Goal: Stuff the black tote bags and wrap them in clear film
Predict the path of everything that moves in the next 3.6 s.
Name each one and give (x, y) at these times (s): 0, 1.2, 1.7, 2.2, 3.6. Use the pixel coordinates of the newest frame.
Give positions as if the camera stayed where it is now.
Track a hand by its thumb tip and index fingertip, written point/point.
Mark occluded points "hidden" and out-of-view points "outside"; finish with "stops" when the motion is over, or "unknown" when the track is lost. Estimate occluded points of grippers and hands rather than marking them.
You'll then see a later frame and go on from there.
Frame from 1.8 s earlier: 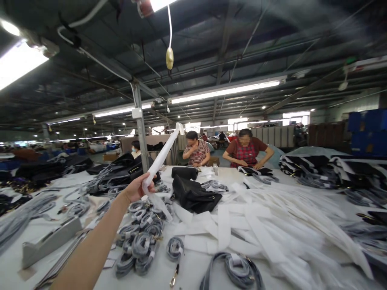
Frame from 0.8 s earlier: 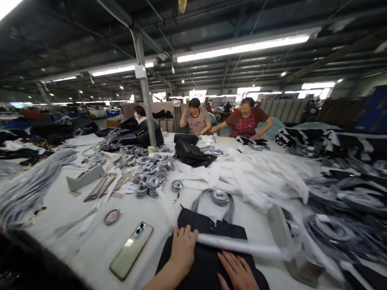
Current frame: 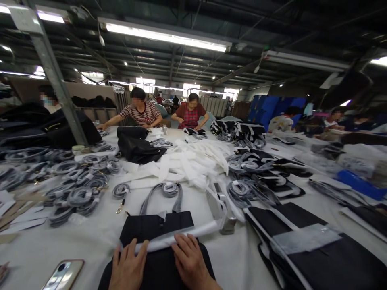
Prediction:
clear film strip: (166, 240) (197, 232) (206, 234) (199, 239) (219, 236)
black tote bag: (160, 262) (139, 262) (157, 264) (148, 268) (153, 264)
left hand: (138, 253)/(147, 239) (158, 255)/(152, 248) (159, 250)/(149, 254) (159, 248)/(148, 254) (162, 245)/(151, 254)
right hand: (179, 251)/(170, 243) (156, 244)/(163, 254) (177, 240)/(182, 249) (203, 237)/(200, 233) (222, 224)/(229, 229)

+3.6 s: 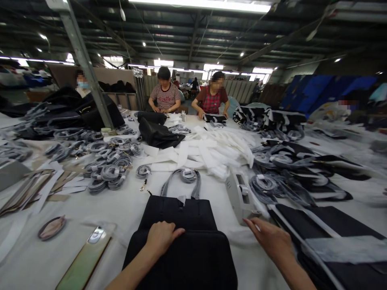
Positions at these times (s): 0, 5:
clear film strip: (242, 230) (118, 241)
left hand: (182, 227)/(172, 233) (200, 239)/(201, 221)

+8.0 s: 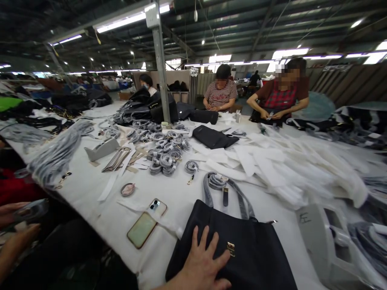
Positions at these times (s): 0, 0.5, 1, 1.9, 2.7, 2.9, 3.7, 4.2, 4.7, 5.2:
black tote bag: (230, 251) (230, 251) (229, 250) (228, 244) (224, 255) (224, 261) (223, 262) (225, 263) stops
left hand: (231, 287)/(232, 250) (231, 285)/(232, 248) (227, 286)/(231, 252) (222, 261)/(230, 249) (225, 281)/(229, 251) (222, 280)/(229, 252) (209, 241)/(218, 237) (218, 235)/(219, 239) (225, 242)/(228, 243) (225, 236)/(227, 249)

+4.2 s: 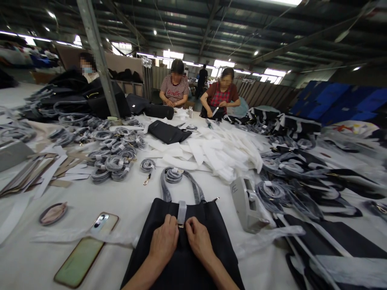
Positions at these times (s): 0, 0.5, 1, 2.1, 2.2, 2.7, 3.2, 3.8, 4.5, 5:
black tote bag: (181, 246) (183, 247) (182, 245) (185, 247) (184, 246) (188, 230) (188, 225) (189, 224) (190, 228) (192, 225)
left hand: (175, 224)/(176, 226) (180, 228)/(183, 227) (180, 222)/(183, 233) (190, 234)/(184, 225) (188, 226)/(185, 226) (183, 191)/(180, 196) (189, 178)/(184, 184) (190, 180)/(182, 184) (189, 185)/(185, 188) (189, 181)/(183, 186)
right hand: (188, 222)/(185, 225) (185, 220)/(183, 225) (185, 223)/(181, 225) (193, 230)/(191, 220) (193, 235)/(188, 219) (192, 181)/(191, 188) (188, 176)/(192, 182) (190, 174)/(193, 182) (190, 180)/(194, 189) (191, 181)/(190, 180)

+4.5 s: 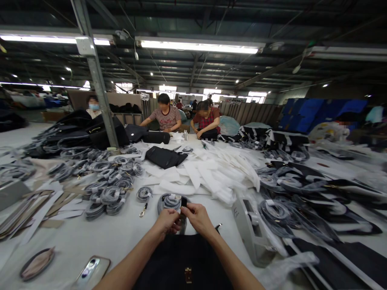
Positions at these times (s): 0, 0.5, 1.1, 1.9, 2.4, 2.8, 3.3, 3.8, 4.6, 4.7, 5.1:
black tote bag: (186, 266) (188, 262) (183, 266) (183, 244) (182, 215) (181, 219) (180, 251) (166, 236) (181, 287) outside outside
left hand: (183, 212)/(180, 216) (183, 208)/(177, 214) (176, 196)/(176, 201) unknown
right hand: (183, 207)/(187, 217) (184, 208)/(184, 207) (179, 255)/(185, 249) (181, 252)/(185, 247) unknown

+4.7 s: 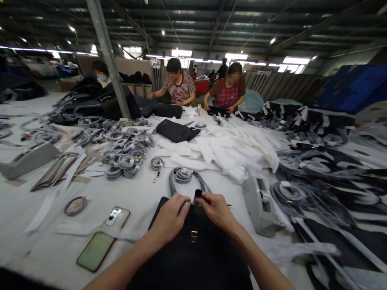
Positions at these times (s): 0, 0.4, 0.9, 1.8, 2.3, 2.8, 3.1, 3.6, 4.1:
clear film strip: (124, 234) (124, 234) (124, 234) (124, 234) (125, 226) (132, 231) (125, 231) (123, 236) (165, 246)
black tote bag: (192, 246) (191, 259) (189, 259) (188, 249) stops
left hand: (190, 202)/(193, 197) (189, 244)/(189, 226) (184, 242)/(188, 228) (145, 249)/(145, 241) (144, 222)/(143, 227) (137, 222)/(139, 220) (110, 220)/(118, 214) (111, 225)/(132, 207) (206, 246)/(213, 232)
right hand: (197, 197)/(197, 204) (203, 253)/(190, 248) (205, 266)/(188, 252) (189, 253)/(185, 234) (187, 254)/(185, 235) (187, 255)/(186, 236) (187, 255)/(185, 235) (187, 254)/(186, 235) (192, 256)/(183, 239)

